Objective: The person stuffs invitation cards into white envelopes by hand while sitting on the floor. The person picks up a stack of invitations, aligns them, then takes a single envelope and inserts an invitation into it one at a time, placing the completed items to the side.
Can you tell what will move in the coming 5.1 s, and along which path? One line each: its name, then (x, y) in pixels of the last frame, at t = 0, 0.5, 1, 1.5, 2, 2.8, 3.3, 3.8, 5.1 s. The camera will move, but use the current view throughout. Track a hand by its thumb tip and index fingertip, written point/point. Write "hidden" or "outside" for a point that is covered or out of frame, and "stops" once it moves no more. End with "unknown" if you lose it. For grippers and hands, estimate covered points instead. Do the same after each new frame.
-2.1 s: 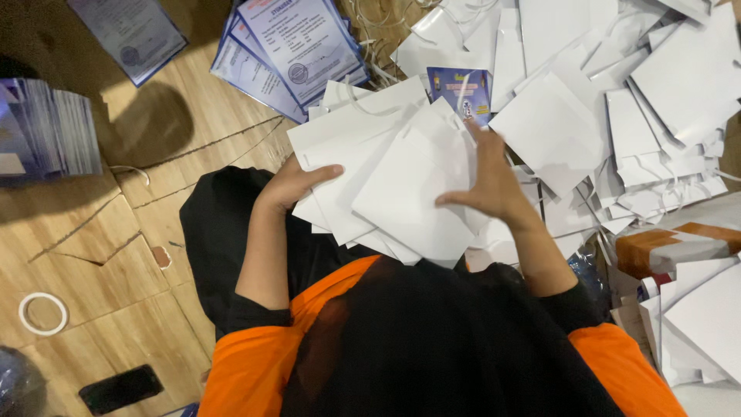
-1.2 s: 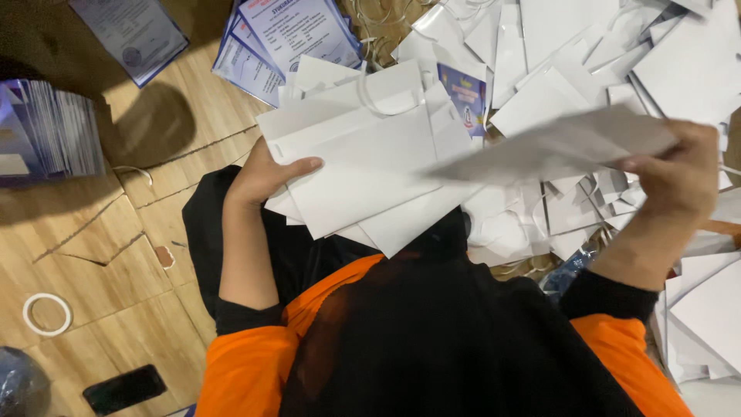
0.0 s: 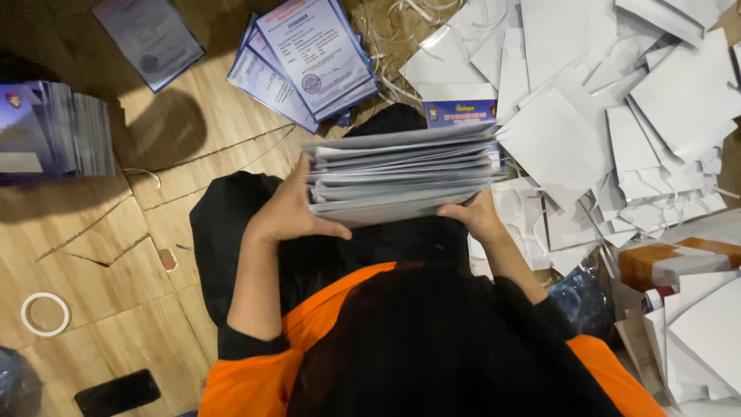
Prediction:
stack of white envelopes: (402, 174) (414, 187) (355, 174) (370, 160) (391, 170) (326, 186) (312, 212) (322, 205) (329, 211)
white envelope with blue front: (460, 109) (460, 109) (460, 109) (588, 109) (406, 201) (321, 236) (309, 233) (325, 214) (365, 235)
purple invitation card: (315, 49) (315, 49) (315, 49) (315, 49) (315, 49) (315, 49) (315, 49) (316, 55) (358, 201)
left hand: (351, 240)/(334, 159) (376, 261)/(311, 143) (331, 204)/(306, 187) (343, 194)/(328, 178) (374, 222)/(344, 179) (286, 231)/(239, 191) (302, 217)/(264, 183) (373, 220)/(352, 187) (397, 242)/(379, 226)
right hand: (432, 219)/(451, 172) (441, 234)/(483, 158) (483, 197)/(473, 148) (569, 167)/(553, 143) (421, 221)/(426, 221) (387, 216)/(406, 184) (401, 163)/(427, 154) (324, 92)/(365, 48) (380, 196)/(368, 182)

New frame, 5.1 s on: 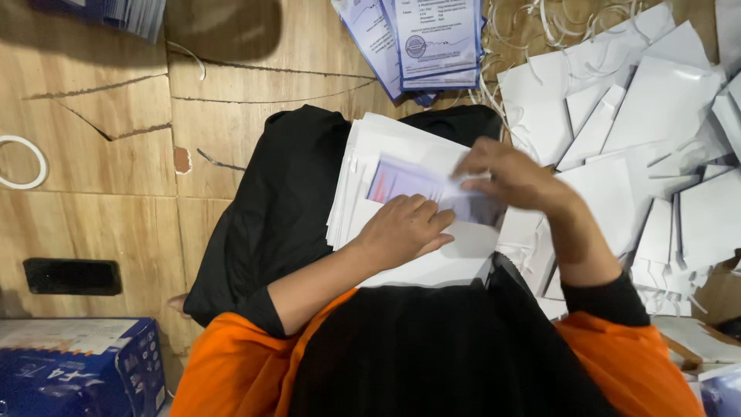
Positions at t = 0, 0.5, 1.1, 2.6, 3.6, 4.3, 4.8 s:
stack of white envelopes: (405, 191) (406, 184) (406, 184) (410, 192) (402, 165) (407, 181) (393, 194)
white envelope with blue front: (423, 226) (387, 204) (192, 126) (192, 126) (192, 126) hidden hidden
white envelope with blue front: hidden hidden (400, 203) (422, 234) (382, 204) (163, 128) (163, 128)
white envelope with blue front: hidden hidden hidden hidden hidden (407, 202) (428, 218)
purple invitation card: (431, 191) (408, 185) (170, 108) (170, 108) (170, 108) hidden hidden
purple invitation card: (438, 23) (432, 22) (432, 6) (546, 138) (398, 180) (161, 112) (161, 112)
purple invitation card: hidden hidden hidden hidden (434, 20) (479, 4) (444, 162)
left hand: (450, 245)/(443, 224) (403, 204)/(397, 179) (381, 155)/(377, 120) (456, 253)/(448, 221) (426, 215)/(421, 185) (408, 168)/(394, 142) (458, 242)/(443, 219)
right hand: (461, 198)/(453, 178) (442, 55)/(462, 37) (434, 58)/(490, 32) (614, 166)/(632, 178) (472, 171)/(456, 158) (511, 18)/(526, 2) (475, 144)/(462, 125)

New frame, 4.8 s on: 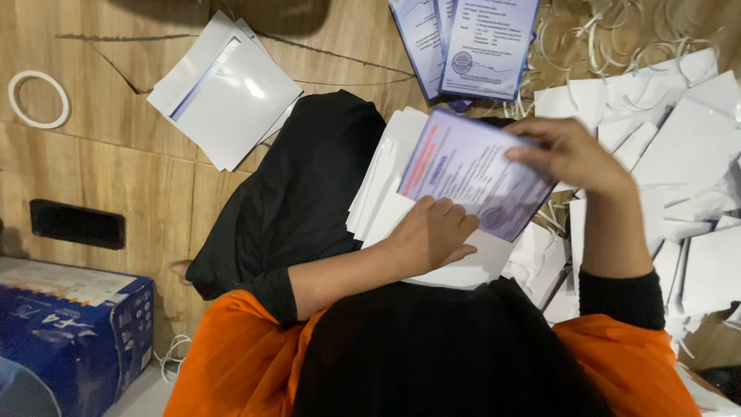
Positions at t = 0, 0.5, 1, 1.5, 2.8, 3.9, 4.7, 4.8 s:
stack of white envelopes: (417, 197) (448, 217) (448, 217) (428, 188) (405, 199) (419, 195) (448, 186) (448, 186)
white envelope with blue front: (446, 226) (400, 173) (168, 84) stops
white envelope with blue front: hidden hidden (422, 198) (427, 200) (433, 236) (441, 236) (308, 87) (241, 64)
purple invitation card: (477, 174) (410, 147) (152, 62) stops
purple invitation card: (490, 41) (490, 41) (490, 25) (491, 25) (468, 167) (476, 163) (331, 42) (249, 14)
left hand: (474, 255)/(463, 230) (415, 181)/(410, 169) (341, 108)/(326, 77) (451, 204)/(447, 173) (474, 245)/(463, 234) (462, 241)/(453, 214) (320, 80)/(307, 79) (243, 43)/(234, 53)
right hand: (512, 161)/(501, 140) (513, 112)/(517, 118) (472, 75)/(542, 51) (480, 72)/(552, 42) (522, 189)/(520, 141) (517, 181)/(520, 136) (561, 82)/(563, 64) (554, 53)/(555, 39)

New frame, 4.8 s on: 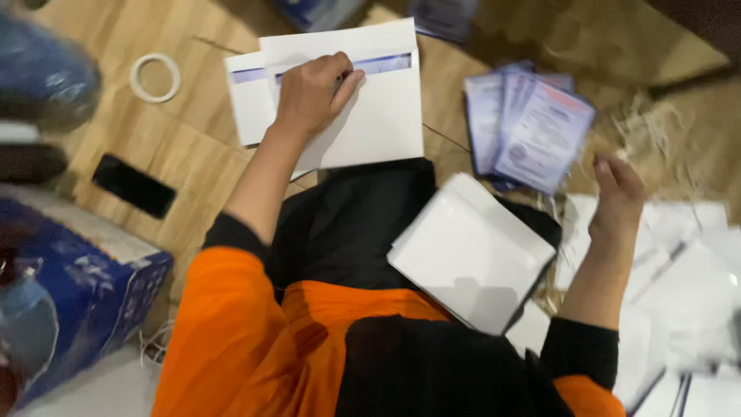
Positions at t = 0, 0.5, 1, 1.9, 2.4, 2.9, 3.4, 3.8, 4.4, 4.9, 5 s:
stack of white envelopes: (472, 253) (472, 253) (462, 254) (466, 237) (467, 248) (463, 248) (462, 243) (480, 237) (468, 231) (473, 238) (475, 239)
white envelope with blue front: (345, 98) (380, 108) stops
white envelope with blue front: hidden hidden (465, 262) (460, 273) (311, 88) (327, 107) (327, 107) (327, 107) hidden hidden hidden
white envelope with blue front: hidden hidden hidden hidden hidden (463, 258) (476, 278) (464, 277) (315, 94) stops
purple invitation card: (365, 66) (377, 79) stops
purple invitation card: (546, 137) (544, 136) (599, 151) (482, 256) (311, 72) (331, 84) (331, 84) (331, 84) hidden hidden hidden
purple invitation card: hidden hidden hidden (557, 161) (550, 128) (538, 134) (578, 224) (462, 248) (313, 74) stops
left hand: (363, 84)/(351, 89) (288, 120)/(232, 97) (496, 263)/(499, 227) (517, 319)/(510, 308) (358, 93)/(349, 82) (491, 281)/(491, 245) (508, 316)/(500, 296) (513, 308)/(498, 296) (403, 144)/(392, 117) (467, 291)/(466, 258) (469, 291)/(469, 259)
right hand: (599, 164)/(601, 154) (525, 168)/(568, 169) (607, 165)/(636, 160) (530, 293)/(520, 292) (539, 146)/(585, 141) (548, 152)/(592, 145) (635, 267)/(641, 232) (549, 310)/(510, 277) (518, 163)/(573, 159) (526, 169)/(603, 168) (534, 170)/(596, 169)

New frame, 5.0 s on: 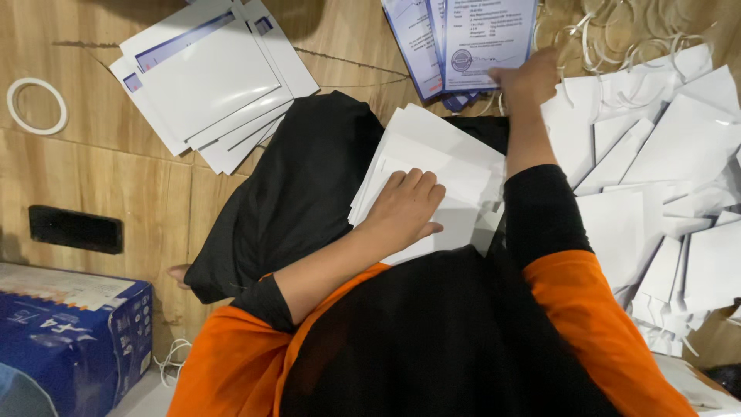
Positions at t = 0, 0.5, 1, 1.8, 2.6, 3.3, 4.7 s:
stack of white envelopes: (428, 180) (453, 185) (469, 225) (469, 225) (469, 225) (435, 184) (432, 175)
white envelope with blue front: (426, 195) (454, 204) (470, 234) (470, 234) (470, 234) (435, 208) (193, 53)
purple invitation card: hidden hidden (431, 77) (404, 93) (385, 102) (531, 107) (180, 30)
purple invitation card: (489, 37) (501, 37) (510, 78) (638, 108) (496, 61) hidden (479, 17)
left hand: (442, 232)/(432, 200) (454, 228)/(452, 189) (445, 129)/(453, 121) (399, 130)/(415, 120) (400, 135)/(405, 116) (473, 229)/(456, 201) (287, 91)/(268, 53)
right hand: (486, 75)/(553, 51) (539, 67)/(575, 42) (445, 202)/(469, 194) (661, 166)/(661, 133) (521, 129)/(528, 63) (565, 126)/(587, 75) (451, 85)/(514, 23)

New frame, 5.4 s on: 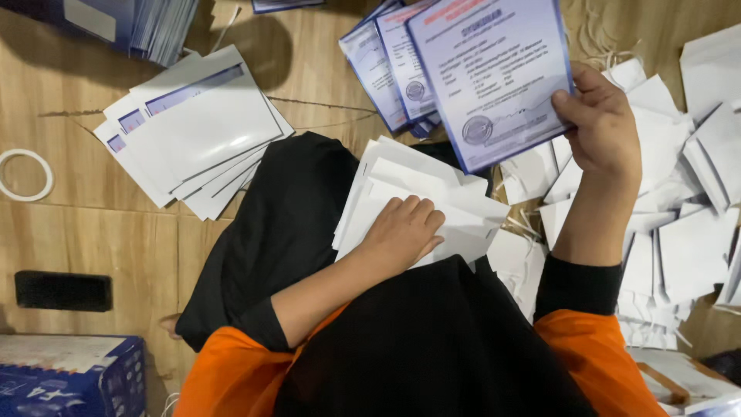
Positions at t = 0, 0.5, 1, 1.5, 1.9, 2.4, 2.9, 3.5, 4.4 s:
stack of white envelopes: (411, 197) (397, 210) (405, 193) (412, 200) (403, 188) (389, 191) (357, 188) (357, 188) (414, 218)
white envelope with blue front: (423, 220) (425, 240) (429, 235) (239, 124) (233, 111) stops
purple invitation card: (492, 79) (456, 175) (450, 213) (253, 97) (218, 90) stops
purple invitation card: hidden (431, 78) (431, 78) (425, 63) (421, 53) (422, 50) (386, 72) (450, 177) (554, 120)
left hand: (441, 245)/(434, 228) (436, 251)/(441, 246) (432, 250)/(450, 247) (239, 126)/(261, 119) (405, 216)/(405, 175) (418, 228)/(414, 199) (399, 118)/(395, 98) (412, 227)/(418, 230) (442, 206)/(431, 174)
right hand: (557, 101)/(552, 76) (516, 193)/(499, 165) (487, 217)/(475, 206) (454, 86)/(466, 63) (415, 79)/(460, 47) (391, 101)/(431, 70) (420, 126)/(424, 129) (495, 205)/(497, 183) (589, 127)/(603, 115)

